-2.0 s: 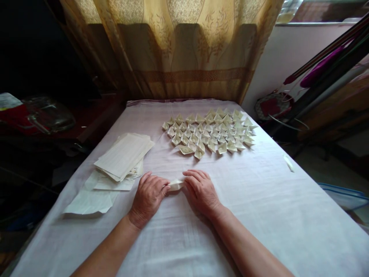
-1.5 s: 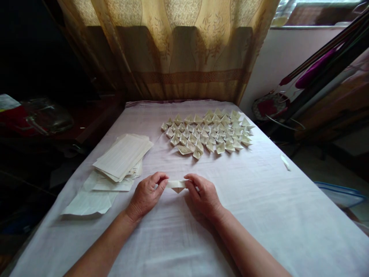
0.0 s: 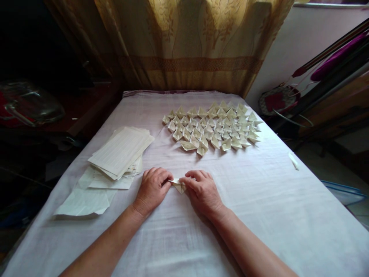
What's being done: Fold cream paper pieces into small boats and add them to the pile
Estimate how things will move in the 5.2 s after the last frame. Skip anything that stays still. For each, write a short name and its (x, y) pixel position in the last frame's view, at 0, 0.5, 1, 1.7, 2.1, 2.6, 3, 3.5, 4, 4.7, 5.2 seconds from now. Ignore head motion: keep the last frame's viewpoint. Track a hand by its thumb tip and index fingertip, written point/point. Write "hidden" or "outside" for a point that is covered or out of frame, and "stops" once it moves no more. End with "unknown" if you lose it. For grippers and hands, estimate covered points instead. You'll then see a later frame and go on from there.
folded cream paper: (179, 185) (178, 186) (181, 186) (182, 186) (185, 182) (186, 183) (187, 179) (189, 178) (190, 180) (185, 181) (183, 180)
left hand: (168, 181)/(171, 182) (168, 189)/(175, 183) (178, 182)/(174, 181) (179, 182)/(179, 182) (182, 181)/(185, 183) (182, 181)/(185, 182) (178, 179)/(178, 178) (176, 177)/(179, 172) (175, 179)/(179, 178) (174, 179)/(175, 179) (171, 178)/(174, 178)
right hand: (186, 182)/(179, 180) (184, 186)/(179, 184) (192, 184)/(186, 185) (192, 182)/(191, 181) (192, 176)/(194, 176) (192, 178)/(192, 183) (198, 176)/(200, 182) (199, 173)/(201, 180) (198, 175)/(200, 180) (196, 177)/(196, 181) (194, 177)/(194, 175)

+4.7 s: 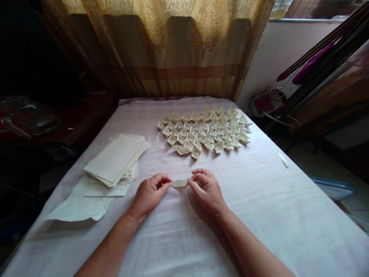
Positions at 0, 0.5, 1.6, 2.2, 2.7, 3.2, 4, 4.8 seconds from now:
left hand: (169, 183)/(171, 183) (167, 183)/(170, 183) (174, 184)/(171, 184) (164, 181)/(164, 180) (167, 183)/(167, 181) (171, 185)/(176, 180) (178, 178)/(176, 181) (177, 178)/(177, 182)
right hand: (191, 180)/(191, 184) (190, 181)/(190, 179) (189, 179)/(190, 177) (193, 178)/(190, 178) (196, 181)/(188, 178) (194, 184)/(189, 183) (186, 181)/(179, 176) (185, 182)/(180, 179)

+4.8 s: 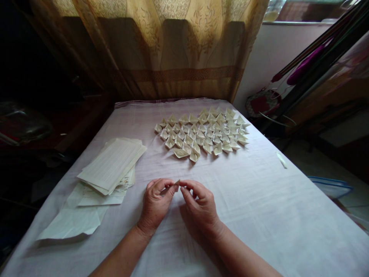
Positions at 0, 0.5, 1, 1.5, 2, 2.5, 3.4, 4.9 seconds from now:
folded cream paper: (177, 184) (178, 189) (177, 188) (177, 184) (176, 186) (176, 185) (176, 187) (160, 186)
left hand: (176, 184)/(175, 188) (178, 190)/(180, 191) (174, 192)/(173, 184) (171, 185)/(169, 189) (170, 186)/(168, 189) (166, 180)/(169, 184) (168, 191)/(171, 188) (161, 188)/(165, 189)
right hand: (184, 188)/(179, 184) (183, 188)/(184, 194) (188, 183)/(189, 190) (190, 181)/(191, 187) (188, 182)/(189, 189) (187, 184)/(187, 190) (185, 188)/(183, 191) (166, 198)/(160, 197)

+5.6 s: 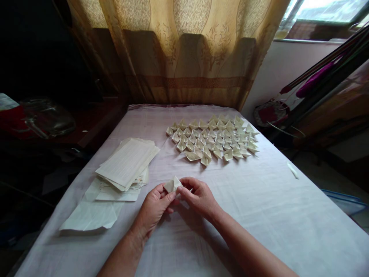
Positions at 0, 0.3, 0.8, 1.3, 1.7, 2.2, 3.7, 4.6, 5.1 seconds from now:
folded cream paper: (174, 185) (176, 189) (179, 192) (182, 188) (182, 186) stops
left hand: (180, 191)/(178, 186) (178, 189)/(177, 188) (178, 191)/(177, 190) (171, 193)/(179, 190) (181, 203)/(185, 191) (181, 203)/(185, 190) (181, 192)/(185, 183) (183, 188)/(183, 179) (181, 188)/(183, 177)
right hand: (179, 187)/(177, 185) (179, 190)/(179, 190) (185, 189)/(185, 188) (190, 187)/(187, 190) (191, 186)/(185, 187) (187, 187)/(181, 180) (189, 198)/(182, 193) (193, 197)/(186, 188) (189, 194)/(183, 184)

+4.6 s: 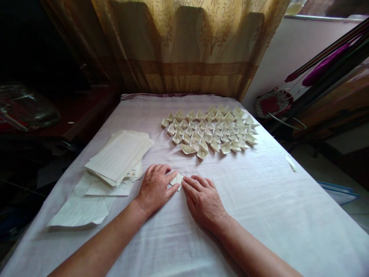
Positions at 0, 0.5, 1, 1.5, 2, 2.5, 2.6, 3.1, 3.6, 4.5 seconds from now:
folded cream paper: (178, 181) (176, 179) (176, 179) (176, 180) (178, 182) (179, 180) (179, 181) (179, 188) stops
left hand: (177, 183)/(178, 173) (175, 182)/(177, 171) (175, 182)/(177, 171) (173, 182)/(173, 174) (168, 182)/(171, 179) (176, 187)/(180, 183) (176, 187)/(179, 184) (178, 195)/(178, 195) (173, 187)/(170, 191) (173, 184)/(167, 189)
right hand: (187, 192)/(180, 183) (183, 189)/(177, 178) (181, 191)/(177, 182) (182, 190)/(179, 175) (187, 193)/(184, 180) (187, 189)/(184, 183) (187, 188)/(184, 181) (185, 193)/(182, 194) (184, 187)/(186, 192) (184, 185)/(185, 189)

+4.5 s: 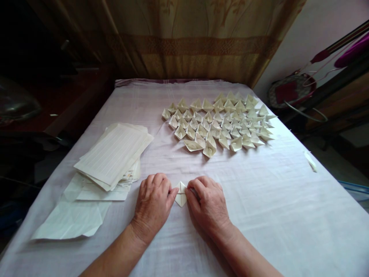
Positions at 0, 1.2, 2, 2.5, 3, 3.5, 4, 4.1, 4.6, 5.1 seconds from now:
folded cream paper: (181, 194) (180, 195) (183, 195) (184, 194) (191, 188) (182, 201) (183, 197) stops
left hand: (175, 187)/(169, 192) (176, 189)/(182, 186) (178, 189)/(181, 185) (180, 188)/(181, 188) (187, 188)/(185, 189) (173, 205)/(176, 208) (177, 196)/(171, 201) (177, 196)/(171, 201) (176, 196)/(170, 199) (177, 195)/(176, 195)
right hand: (189, 188)/(189, 193) (185, 189)/(186, 194) (196, 189)/(193, 191) (200, 189)/(195, 184) (202, 190)/(197, 194) (187, 206)/(188, 211) (190, 198)/(192, 207) (191, 198)/(193, 207) (191, 199)/(193, 205) (184, 198)/(188, 202)

